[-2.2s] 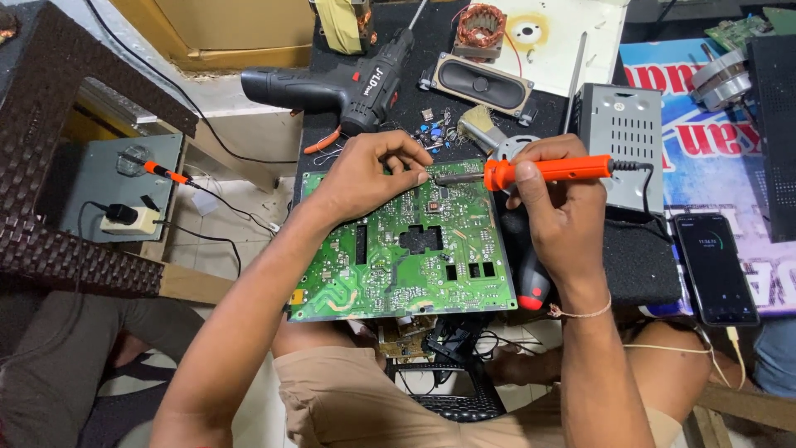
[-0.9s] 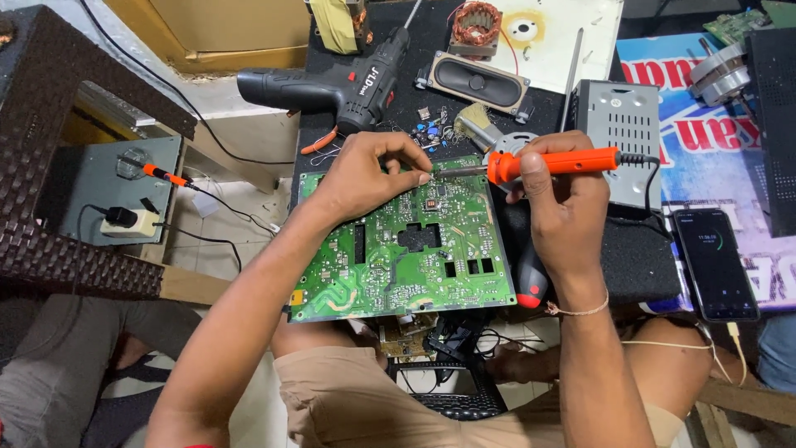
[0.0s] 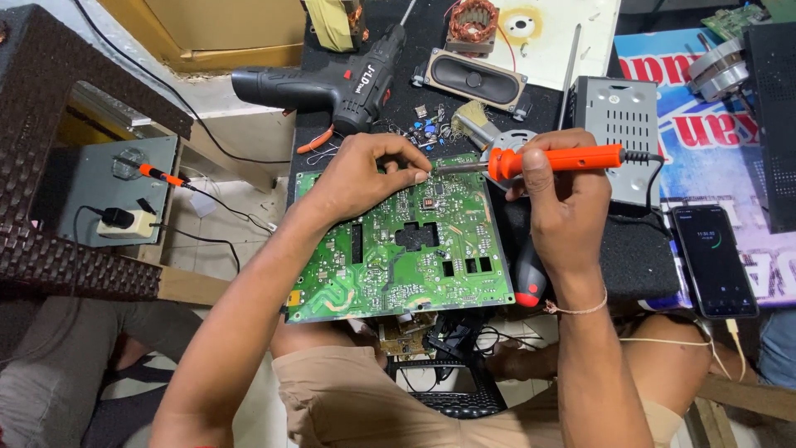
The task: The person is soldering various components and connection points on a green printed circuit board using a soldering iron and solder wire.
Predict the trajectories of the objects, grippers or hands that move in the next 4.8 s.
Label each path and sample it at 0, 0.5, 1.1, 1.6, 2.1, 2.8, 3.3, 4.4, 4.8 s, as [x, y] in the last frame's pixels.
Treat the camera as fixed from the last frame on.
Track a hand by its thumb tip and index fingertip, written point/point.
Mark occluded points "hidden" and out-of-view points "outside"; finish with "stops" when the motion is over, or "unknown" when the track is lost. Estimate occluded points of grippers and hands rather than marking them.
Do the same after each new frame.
orange soldering iron with thick handle: [545, 161] [539, 161] [534, 162] [534, 162] [540, 162] [534, 165] [536, 164] [555, 158] [566, 159]
short piece of solder wire: [428, 173] [427, 174] [425, 173] [425, 172] [424, 171] [424, 173] [426, 172] [426, 172] [420, 151]
left hand: [423, 179]/[430, 168] [422, 180]/[429, 166] [419, 179]/[428, 164] [415, 180]/[423, 163] [415, 180]/[423, 163] [415, 179]/[421, 163] [415, 179]/[424, 164] [415, 177]/[420, 167] [411, 156]/[415, 148]
right hand: [532, 148]/[527, 153] [528, 150]/[524, 158] [521, 151]/[519, 156] [520, 152]/[521, 156] [525, 151]/[525, 156] [520, 155]/[521, 159] [520, 151]/[523, 158] [543, 143]/[538, 152] [558, 141]/[550, 152]

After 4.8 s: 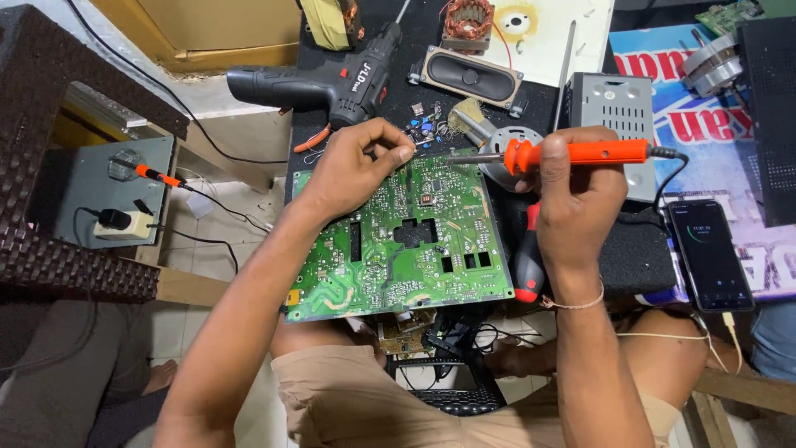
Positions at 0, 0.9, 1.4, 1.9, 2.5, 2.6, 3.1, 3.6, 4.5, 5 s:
orange soldering iron with thick handle: [562, 154] [567, 164] [572, 164] [572, 169] [551, 184] [550, 184] [555, 182] [576, 211] [541, 292] [536, 292]
left hand: [408, 153]/[412, 145] [409, 154]/[411, 151] [410, 159]/[414, 154] [411, 159]/[413, 153] [412, 161]/[413, 157] stops
right hand: [554, 137]/[546, 148] [564, 143]/[554, 161] [572, 142]/[555, 163] [573, 145]/[554, 171] [539, 166]/[533, 179] [540, 166]/[536, 176] [549, 162]/[540, 174] [573, 193]/[568, 202] [529, 292]/[536, 277] [528, 285]/[532, 278]

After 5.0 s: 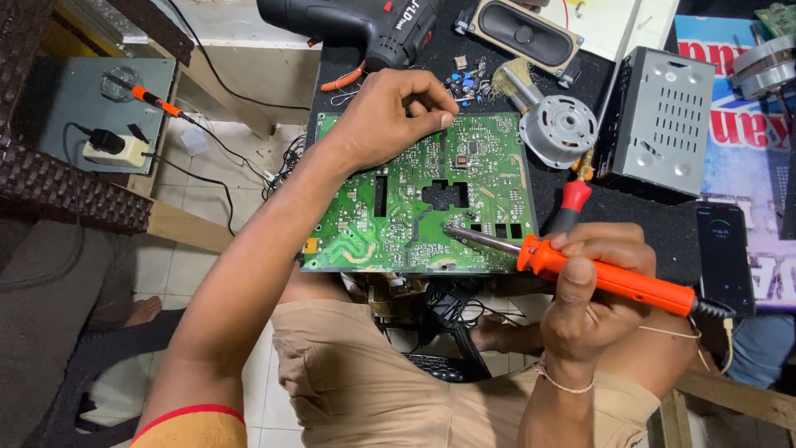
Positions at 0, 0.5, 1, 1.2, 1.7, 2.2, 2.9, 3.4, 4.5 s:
orange soldering iron with thick handle: [585, 270] [583, 264] [544, 197] [546, 181] [516, 177] stops
short piece of solder wire: [458, 116] [458, 116] [456, 115] [455, 115] [455, 114] [454, 112] [454, 110] [448, 72] [376, 177]
left hand: [448, 116]/[454, 116] [449, 117]/[453, 117] [450, 118]/[450, 118] [449, 118]/[449, 117] [451, 117]/[451, 115] [450, 117]/[450, 113] [450, 116]/[451, 112] [437, 75]/[442, 68] [366, 182]/[370, 169]
right hand: [581, 261]/[579, 256] [576, 258]/[580, 251] [524, 176]/[531, 183] [529, 161]/[533, 168] [491, 168]/[503, 166] [496, 165]/[501, 168] stops

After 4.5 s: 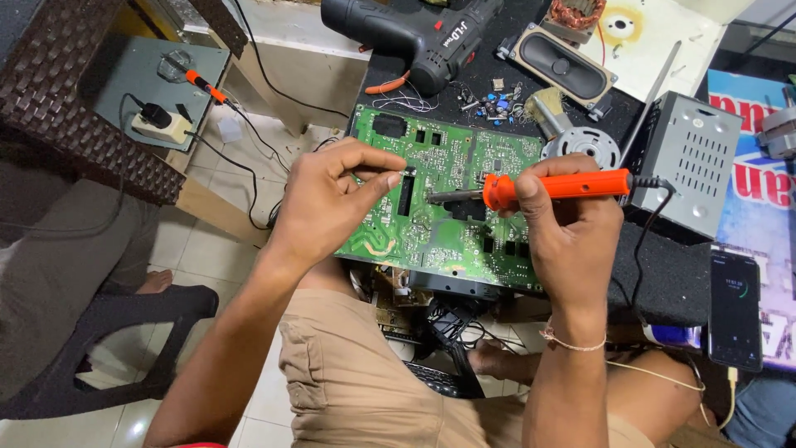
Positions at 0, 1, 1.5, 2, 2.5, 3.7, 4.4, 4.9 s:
orange soldering iron with thick handle: [542, 188] [554, 187] [570, 188] [576, 190] [575, 190] [567, 190] [549, 191] [546, 195]
short piece of solder wire: [408, 173] [426, 192] [433, 195] [434, 197] [434, 196] [432, 192] [419, 196] [420, 198]
left hand: [398, 177]/[404, 165] [417, 198]/[424, 191] [422, 200]/[425, 196] [423, 201]/[424, 196] [423, 202]/[424, 196] [424, 190]/[419, 193] [406, 193]/[400, 198] [411, 191]/[401, 200]
right hand: [525, 174]/[529, 181] [544, 172]/[541, 185] [563, 171]/[560, 181] [573, 173]/[565, 184] [571, 172]/[562, 185] [561, 175]/[553, 188] [537, 177]/[537, 187] [530, 182]/[530, 187]

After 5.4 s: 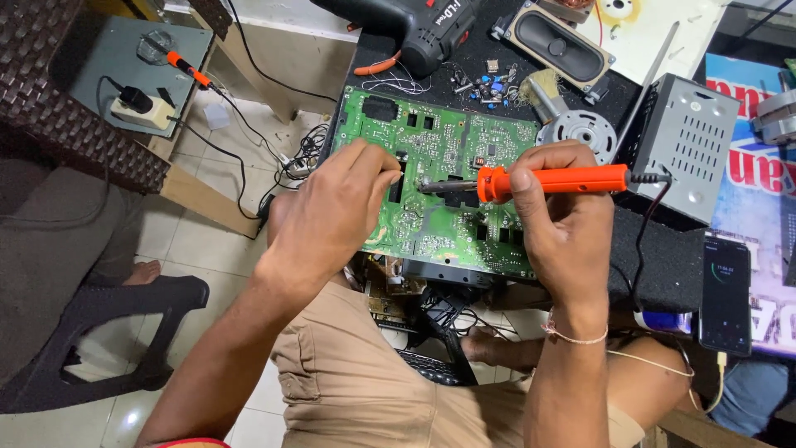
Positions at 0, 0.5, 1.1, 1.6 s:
orange soldering iron with thick handle: [537, 182] [536, 183] [539, 183] [563, 178]
short piece of solder wire: [404, 175] [409, 177] [413, 186] [419, 184]
left hand: [395, 174]/[386, 178] [402, 182]/[402, 175] [403, 192]/[396, 180] [403, 187]/[406, 177]
right hand: [519, 168]/[525, 171] [517, 170]/[524, 171] [524, 173]/[529, 171] [554, 164]/[551, 167]

